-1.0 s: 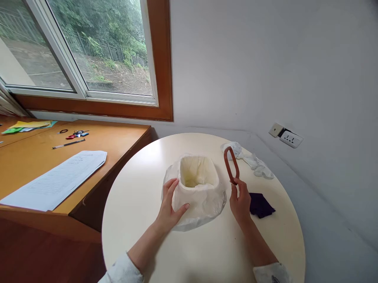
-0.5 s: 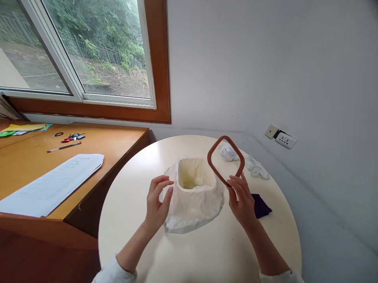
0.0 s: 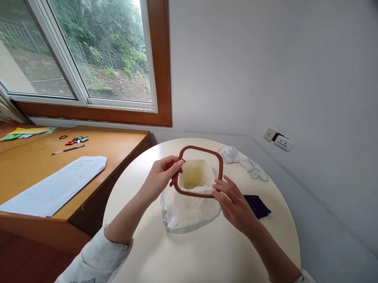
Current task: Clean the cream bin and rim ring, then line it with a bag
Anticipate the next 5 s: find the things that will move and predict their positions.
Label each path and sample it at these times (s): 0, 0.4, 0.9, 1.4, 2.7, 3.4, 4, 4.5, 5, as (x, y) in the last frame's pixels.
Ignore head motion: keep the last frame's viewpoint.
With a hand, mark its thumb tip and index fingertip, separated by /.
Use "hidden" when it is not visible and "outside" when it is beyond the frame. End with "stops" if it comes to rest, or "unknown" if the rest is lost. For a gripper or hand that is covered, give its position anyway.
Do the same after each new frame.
brown rim ring: (198, 171) (198, 161) (201, 159) (196, 170) (197, 175) (196, 176) (196, 176) (196, 171) (196, 170)
translucent white bin bag: (191, 206) (191, 206) (191, 206) (192, 198) (193, 201) (192, 201) (192, 201) (192, 195) (192, 194)
left hand: (183, 162)/(185, 165) (183, 166)/(183, 170) (190, 167)/(190, 162) (182, 169)/(184, 158) (182, 176)/(184, 166) (181, 177)/(181, 162) (183, 176)/(181, 164) (183, 168)/(182, 159) (183, 167)/(182, 158)
right hand: (221, 197)/(211, 196) (229, 181)/(233, 165) (219, 162)/(225, 148) (212, 161)/(209, 154) (210, 166)/(208, 171) (210, 166)/(207, 166) (211, 167)/(207, 167) (209, 163)/(206, 163) (209, 162)/(206, 160)

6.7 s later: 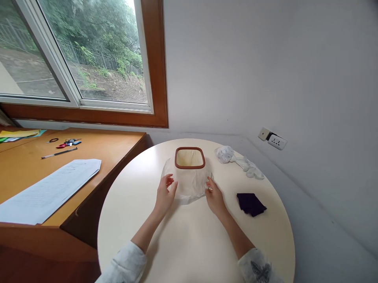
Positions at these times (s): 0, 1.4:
left hand: (176, 181)/(174, 176) (189, 181)/(178, 166)

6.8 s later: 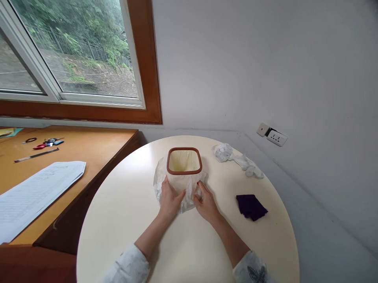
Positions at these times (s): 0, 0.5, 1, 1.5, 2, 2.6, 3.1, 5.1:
brown rim ring: (184, 160) (184, 153) (186, 149) (188, 149) (188, 149) (187, 149) (187, 149) (236, 156)
cream plastic bin: (184, 175) (184, 166) (186, 161) (188, 161) (187, 161) (187, 162) (187, 162) (231, 170)
translucent white bin bag: (182, 185) (182, 175) (184, 169) (185, 170) (184, 170) (185, 171) (185, 171) (222, 175)
left hand: (184, 189)/(170, 173) (183, 180)/(171, 166) unknown
right hand: (197, 195)/(195, 179) (195, 186)/(194, 170) (195, 180)/(195, 165) (196, 180)/(196, 165) (197, 179)/(198, 166) (199, 180)/(199, 167) (199, 180)/(199, 167) (242, 184)/(250, 172)

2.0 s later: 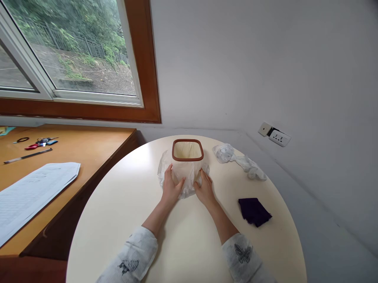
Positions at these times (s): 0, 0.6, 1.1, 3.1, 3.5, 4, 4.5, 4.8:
brown rim ring: (188, 150) (188, 150) (188, 150) (239, 158) stops
cream plastic bin: (187, 164) (187, 164) (187, 164) (234, 173) stops
translucent white bin bag: (184, 173) (185, 174) (185, 174) (224, 177) stops
left hand: (183, 178)/(173, 164) (179, 176)/(174, 171) (179, 175)/(171, 165) (225, 189)/(215, 168) (175, 222)/(178, 192) (166, 247)/(172, 217) (165, 247)/(173, 218) (164, 241)/(172, 216)
right hand: (197, 182)/(199, 168) (199, 183)/(200, 169) (199, 183)/(199, 169) (246, 188)/(254, 175) (219, 209)/(214, 193) (195, 246)/(191, 217) unknown

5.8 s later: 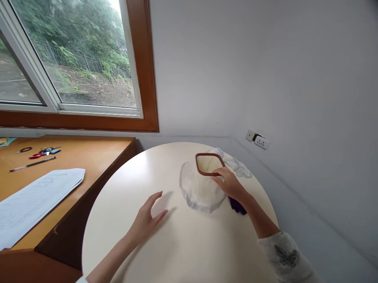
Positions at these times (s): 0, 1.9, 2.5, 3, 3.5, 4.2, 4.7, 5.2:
brown rim ring: (210, 164) (171, 164) (221, 168) (219, 176) (217, 175) (221, 178) stops
cream plastic bin: (207, 178) (179, 187) (184, 185) stops
translucent white bin bag: (203, 187) (181, 208) (183, 206) (183, 206) (182, 204) (180, 204) (183, 196) (183, 189)
left hand: (165, 209)/(163, 193) (182, 199)/(164, 171) (181, 198)/(165, 172) (181, 197)/(165, 172) (175, 195)/(161, 171) (159, 190)/(158, 189) (155, 181)/(154, 183) unknown
right hand: (213, 176)/(211, 174) (181, 183)/(183, 186) (230, 181)/(229, 182) (225, 186)/(223, 189) (225, 187)/(222, 185) (205, 191)/(206, 189) (217, 180)/(213, 184) (218, 182)/(214, 184)

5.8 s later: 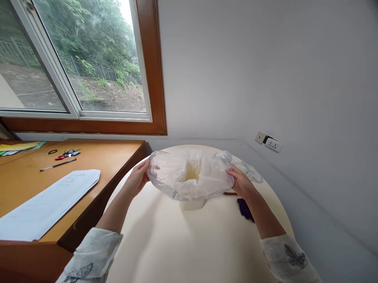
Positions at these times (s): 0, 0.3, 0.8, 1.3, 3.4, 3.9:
translucent white bin bag: (190, 178) (191, 175) (190, 186) (195, 198) (167, 183) (145, 201)
left hand: (152, 161)/(157, 162) (142, 164)/(147, 159) (131, 185)/(132, 182) (128, 201)/(131, 208) (127, 200)/(121, 150) (146, 181)/(148, 159)
right hand: (227, 169)/(225, 160) (237, 168)/(234, 163) (251, 179)/(248, 177) (260, 198)/(257, 198) (205, 156)/(193, 153) (190, 143)/(177, 139)

